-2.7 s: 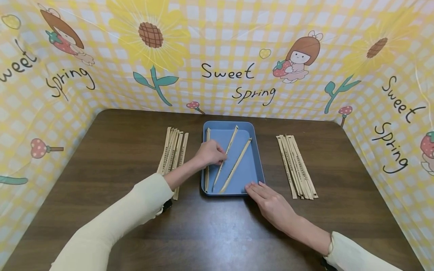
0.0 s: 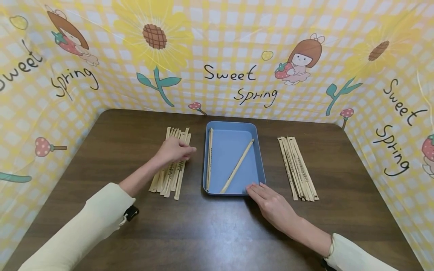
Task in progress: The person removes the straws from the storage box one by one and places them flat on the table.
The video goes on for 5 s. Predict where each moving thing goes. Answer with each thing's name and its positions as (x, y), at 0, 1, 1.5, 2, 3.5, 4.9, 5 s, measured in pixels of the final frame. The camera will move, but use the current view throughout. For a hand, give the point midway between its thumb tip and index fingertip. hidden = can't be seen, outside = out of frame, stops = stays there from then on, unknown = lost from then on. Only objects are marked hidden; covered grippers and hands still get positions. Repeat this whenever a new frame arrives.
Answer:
paper-wrapped straw: (237, 166) (237, 166) (237, 166) (238, 167) (193, 151) (180, 159) (180, 159)
left hand: (187, 152) (222, 161) (229, 170) (226, 172) (185, 157) (171, 162) (171, 162)

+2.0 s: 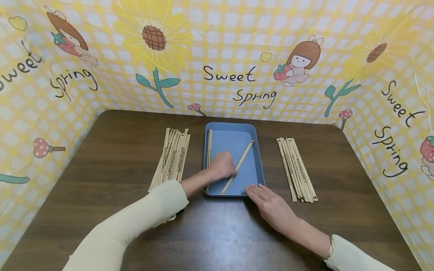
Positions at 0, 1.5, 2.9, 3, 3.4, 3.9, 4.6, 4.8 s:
paper-wrapped straw: (237, 168) (192, 152) (180, 159) (180, 159) hidden hidden hidden hidden
left hand: (225, 173) (184, 158) (170, 163) (170, 163) (175, 158) (203, 151) (214, 150) (215, 150)

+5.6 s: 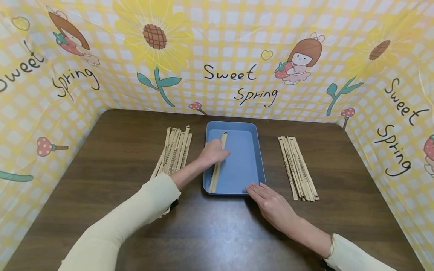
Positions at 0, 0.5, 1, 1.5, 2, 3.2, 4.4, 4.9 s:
paper-wrapped straw: (218, 163) (222, 163) (227, 164) (230, 166) (227, 159) (172, 149) (171, 156) hidden
paper-wrapped straw: (219, 163) (224, 164) (228, 165) (232, 167) stops
left hand: (217, 152) (213, 152) (220, 161) (222, 165) (221, 158) (164, 148) (165, 149) (195, 144)

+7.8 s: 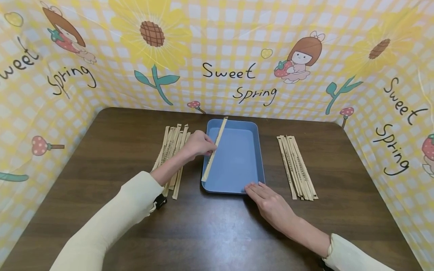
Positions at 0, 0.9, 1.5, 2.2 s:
paper-wrapped straw: (215, 149) (182, 151) (178, 155) hidden
left hand: (207, 150) (171, 151) (165, 153) unknown

